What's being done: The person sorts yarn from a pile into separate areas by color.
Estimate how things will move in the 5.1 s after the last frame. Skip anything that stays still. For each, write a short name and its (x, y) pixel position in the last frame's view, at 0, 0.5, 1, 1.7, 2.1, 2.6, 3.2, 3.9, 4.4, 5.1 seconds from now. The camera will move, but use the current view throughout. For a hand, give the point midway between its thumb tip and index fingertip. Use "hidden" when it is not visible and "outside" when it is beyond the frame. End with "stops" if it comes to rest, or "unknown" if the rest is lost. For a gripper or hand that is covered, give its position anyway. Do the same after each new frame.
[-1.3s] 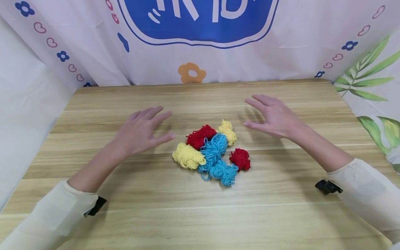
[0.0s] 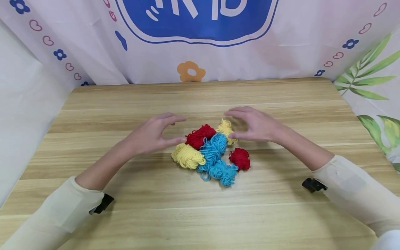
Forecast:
large yellow yarn bundle: (188, 156) (188, 156) (188, 156) (189, 157) (189, 157) (187, 156) (184, 148) (181, 134) (177, 128) (167, 121)
left hand: (180, 130) (181, 137) (181, 150) (182, 157) (180, 157) (178, 154) (175, 146) (170, 133) (166, 128) (157, 121)
right hand: (221, 125) (220, 128) (219, 129) (219, 131) (219, 131) (219, 133) (218, 134) (220, 133) stops

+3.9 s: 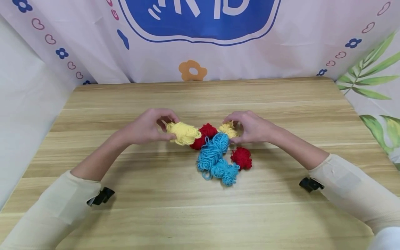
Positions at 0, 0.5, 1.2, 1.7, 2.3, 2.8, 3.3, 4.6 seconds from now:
large yellow yarn bundle: (182, 133) (178, 127) (169, 120) (163, 116) (156, 113) (150, 112) (143, 109) (132, 111)
small yellow yarn bundle: (228, 130) (228, 130) (229, 129) (229, 126) (229, 123) (227, 122) (225, 120) (212, 116)
left hand: (172, 132) (168, 127) (159, 120) (154, 116) (147, 113) (141, 111) (135, 108) (123, 109)
right hand: (222, 132) (222, 133) (223, 132) (224, 128) (225, 125) (223, 123) (221, 121) (208, 117)

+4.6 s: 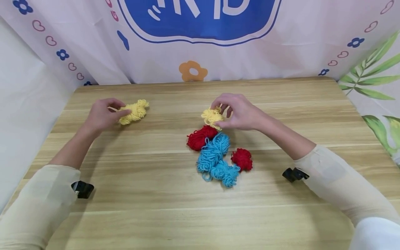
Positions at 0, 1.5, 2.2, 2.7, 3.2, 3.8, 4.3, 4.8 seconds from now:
small yellow yarn bundle: (212, 117) (185, 114) (175, 115) (170, 114) (163, 116) (157, 116) (156, 117) (153, 120)
left hand: (124, 110) (122, 114) (119, 114) (118, 114) (117, 117) (114, 120) (117, 122) (119, 123)
right hand: (208, 118) (181, 114) (171, 115) (166, 113) (158, 115) (151, 116) (150, 116) (145, 119)

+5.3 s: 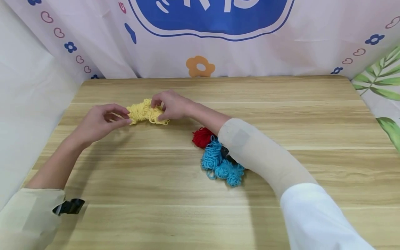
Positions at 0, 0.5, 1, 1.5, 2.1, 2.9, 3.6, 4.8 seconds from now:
left hand: (124, 119) (125, 121) (126, 123) (132, 123) (140, 122) (150, 122) (156, 122) (165, 123)
right hand: (150, 114) (149, 114) (148, 114) (152, 111) (160, 111) (175, 114) (191, 116) (208, 119)

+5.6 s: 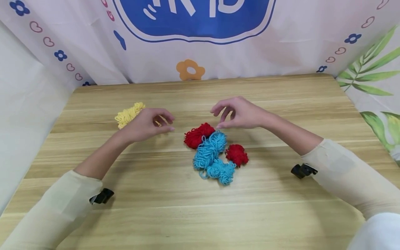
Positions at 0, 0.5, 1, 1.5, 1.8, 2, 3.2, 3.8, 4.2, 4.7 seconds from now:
large red yarn bundle: (198, 135) (198, 135) (198, 135) (198, 135) (198, 135) (201, 134) (199, 134) (199, 131) (199, 127) (197, 121)
left hand: (168, 127) (175, 127) (183, 129) (189, 133) (193, 135) (194, 135) (192, 131) (191, 128) (191, 124) (189, 119)
right hand: (209, 121) (216, 123) (221, 126) (224, 130) (225, 132) (226, 133) (230, 143) (231, 147) (230, 149) (231, 152)

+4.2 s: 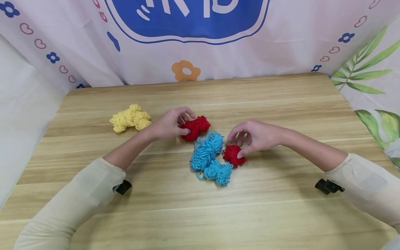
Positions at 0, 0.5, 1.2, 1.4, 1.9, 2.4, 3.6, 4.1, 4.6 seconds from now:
large red yarn bundle: (195, 128) (193, 122) (194, 117) (194, 116) (193, 112) (194, 111) (193, 107) (193, 104) (193, 103)
small red yarn ball: (234, 156) (234, 156) (233, 155) (234, 156) (235, 157) (234, 157) (235, 146) (236, 139) (236, 134)
left hand: (187, 126) (185, 120) (185, 115) (185, 114) (185, 110) (184, 109) (184, 105) (184, 103) (183, 102)
right hand: (227, 150) (228, 153) (230, 154) (231, 155) (233, 156) (233, 154) (233, 143) (234, 136) (235, 131)

